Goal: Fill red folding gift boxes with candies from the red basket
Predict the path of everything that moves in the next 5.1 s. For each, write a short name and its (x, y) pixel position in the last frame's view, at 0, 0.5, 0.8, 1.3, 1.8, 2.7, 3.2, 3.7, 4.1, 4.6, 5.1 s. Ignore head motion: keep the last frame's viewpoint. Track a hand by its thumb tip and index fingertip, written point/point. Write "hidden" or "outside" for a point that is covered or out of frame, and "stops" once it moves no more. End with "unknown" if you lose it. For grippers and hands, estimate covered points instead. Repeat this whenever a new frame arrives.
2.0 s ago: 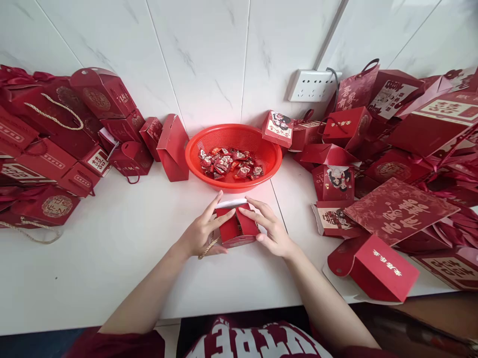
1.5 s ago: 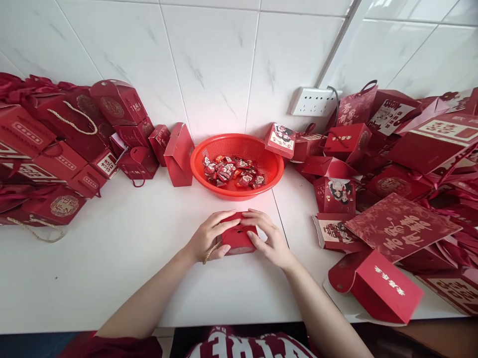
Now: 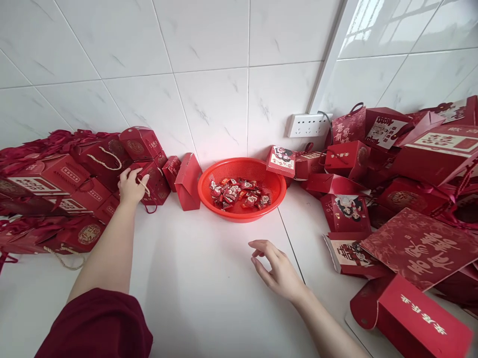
red gift box with gold lettering and rounded flaps: (415, 320) (415, 320) (415, 320) (399, 302) (309, 281) (264, 258) (254, 261) (251, 259) (248, 256) (249, 259) (248, 250)
left hand: (152, 176)/(140, 172) (151, 181)/(139, 171) (157, 182)/(139, 157) (203, 272)/(209, 268) (254, 276)/(262, 257) (243, 263)/(261, 256) (243, 253)/(248, 232) (233, 245)/(243, 238) (227, 241)/(238, 234) (232, 244)/(240, 246) (226, 240)/(235, 229)
right hand: (257, 260)/(250, 247) (256, 261)/(249, 248) (258, 254)/(252, 241) (376, 290)/(412, 272) (312, 282)/(317, 244) (268, 256)/(264, 229) (257, 264)/(253, 254) (267, 257)/(267, 252) (266, 249)/(276, 256) (262, 249)/(259, 260) (269, 261)/(268, 270)

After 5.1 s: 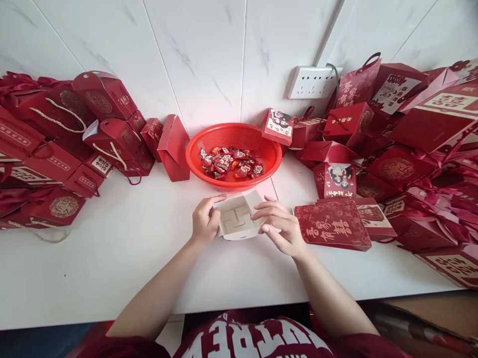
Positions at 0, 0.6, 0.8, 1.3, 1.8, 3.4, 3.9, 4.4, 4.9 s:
red gift box with gold lettering and rounded flaps: (238, 218) (237, 217) (238, 216) (238, 208) (238, 207) (240, 211) (240, 210) (241, 211) (246, 218)
red candy packet with gold print: hidden hidden hidden hidden hidden hidden hidden (252, 172) (251, 203)
left hand: (215, 210)/(225, 199) (234, 228)/(234, 196) (241, 244)/(231, 191) (240, 231)/(228, 191) (239, 227)/(229, 195) (239, 232)/(233, 196) (240, 231)/(233, 195) (242, 229)/(235, 196) (244, 239)/(234, 199)
right hand: (261, 226)/(258, 235) (246, 229)/(247, 230) (246, 227)/(246, 222) (239, 223)/(252, 187) (244, 218)/(250, 191) (233, 155)/(236, 153) (240, 161)/(232, 149) (255, 182)/(255, 184) (260, 200)/(252, 192)

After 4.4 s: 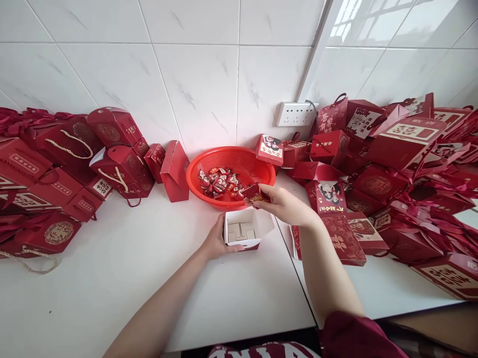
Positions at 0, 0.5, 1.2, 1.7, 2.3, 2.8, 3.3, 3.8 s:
red candy packet with gold print: (252, 192) (253, 221) (245, 239) stops
dark red patterned candy: hidden hidden hidden hidden (234, 192) (265, 210) (274, 214) (270, 214)
left hand: (244, 249)/(236, 215) (246, 259)/(236, 218) (246, 251)/(237, 216) (244, 252)/(236, 216) (244, 251)/(237, 216) (245, 258)/(237, 217) (246, 256)/(235, 217) (245, 260)/(235, 219)
right hand: (255, 202)/(255, 204) (261, 218)/(253, 211) (242, 194)/(236, 195) (214, 199)/(207, 198) (229, 197)/(226, 195) (262, 216)/(260, 209) (271, 218)/(269, 204) (267, 218)/(266, 210)

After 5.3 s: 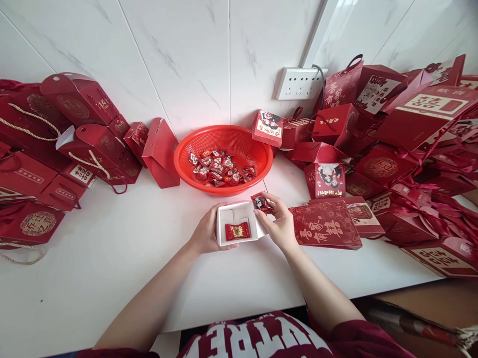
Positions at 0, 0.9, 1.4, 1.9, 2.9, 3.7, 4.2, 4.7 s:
red candy packet with gold print: (238, 231) (239, 235) (240, 238) (223, 240) (231, 243) (236, 231) stops
dark red patterned candy: (263, 204) (288, 194) (273, 213) (258, 220) (231, 232) (236, 219) stops
right hand: (257, 211)/(262, 194) (280, 204)/(294, 184) (276, 214)/(270, 198) (278, 207)/(272, 195) (235, 233)/(238, 241) (251, 213)/(243, 219) (239, 176)/(234, 179) unknown

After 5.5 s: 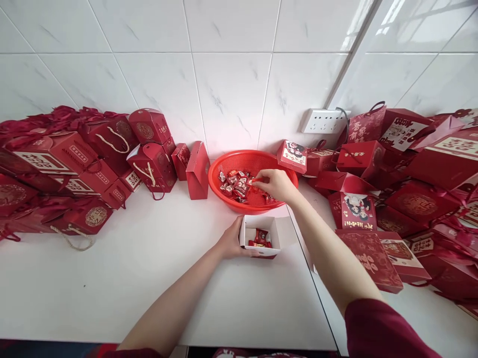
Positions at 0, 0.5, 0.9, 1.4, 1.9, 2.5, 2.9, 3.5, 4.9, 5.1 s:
red gift box with gold lettering and rounded flaps: (260, 237) (269, 246) (267, 240) (268, 240) (269, 242) (270, 250) (268, 243) (268, 243) (110, 130) (144, 140)
red candy packet with gold print: (259, 245) (267, 253) (266, 248) (268, 250) hidden hidden hidden hidden hidden hidden
orange-red candy packet: (254, 182) (295, 229) (260, 237) (260, 235) hidden hidden hidden hidden hidden hidden
left hand: (259, 257)/(252, 217) (266, 271)/(259, 224) (265, 266)/(256, 219) (250, 257)/(251, 220) (257, 240)/(250, 211) (256, 241)/(264, 238) (256, 240)/(264, 234) (265, 263)/(273, 238) (124, 145)/(94, 126) (147, 134)/(125, 126)
right hand: (254, 183)/(255, 185) (302, 222)/(297, 219) (299, 217)/(289, 214) (285, 229)/(281, 213) (275, 234)/(271, 217) (289, 273)/(268, 232) (277, 256)/(267, 230) (277, 242)/(268, 226) (275, 244)/(264, 236) (274, 243)/(263, 237)

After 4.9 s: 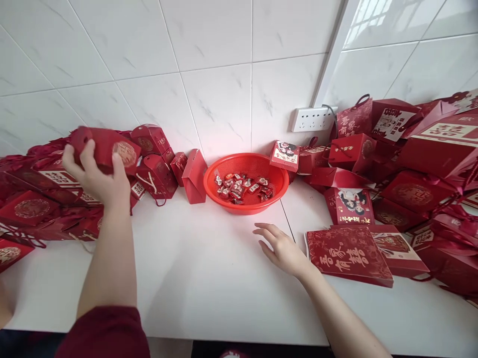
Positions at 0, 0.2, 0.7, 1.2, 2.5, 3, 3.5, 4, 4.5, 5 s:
red gift box with gold lettering and rounded flaps: (105, 150) (140, 154) (139, 152) (142, 149) stops
flat red floral box with gold characters: (348, 255) (348, 255) (348, 255) (348, 255) (348, 255) (336, 248) (288, 242) (243, 240) (251, 247) (249, 243)
left hand: (123, 160)/(98, 146) (145, 148)/(127, 143) (153, 149)/(134, 146) (152, 154)/(119, 144) unknown
right hand: (264, 242)/(253, 234) (264, 241)/(253, 236) (262, 243)/(253, 239) (263, 243)/(254, 238) (332, 239)/(338, 223) (368, 256)/(368, 255) (315, 262)/(307, 251) (266, 238)/(258, 234) (266, 239)/(273, 250) (268, 252)/(265, 258)

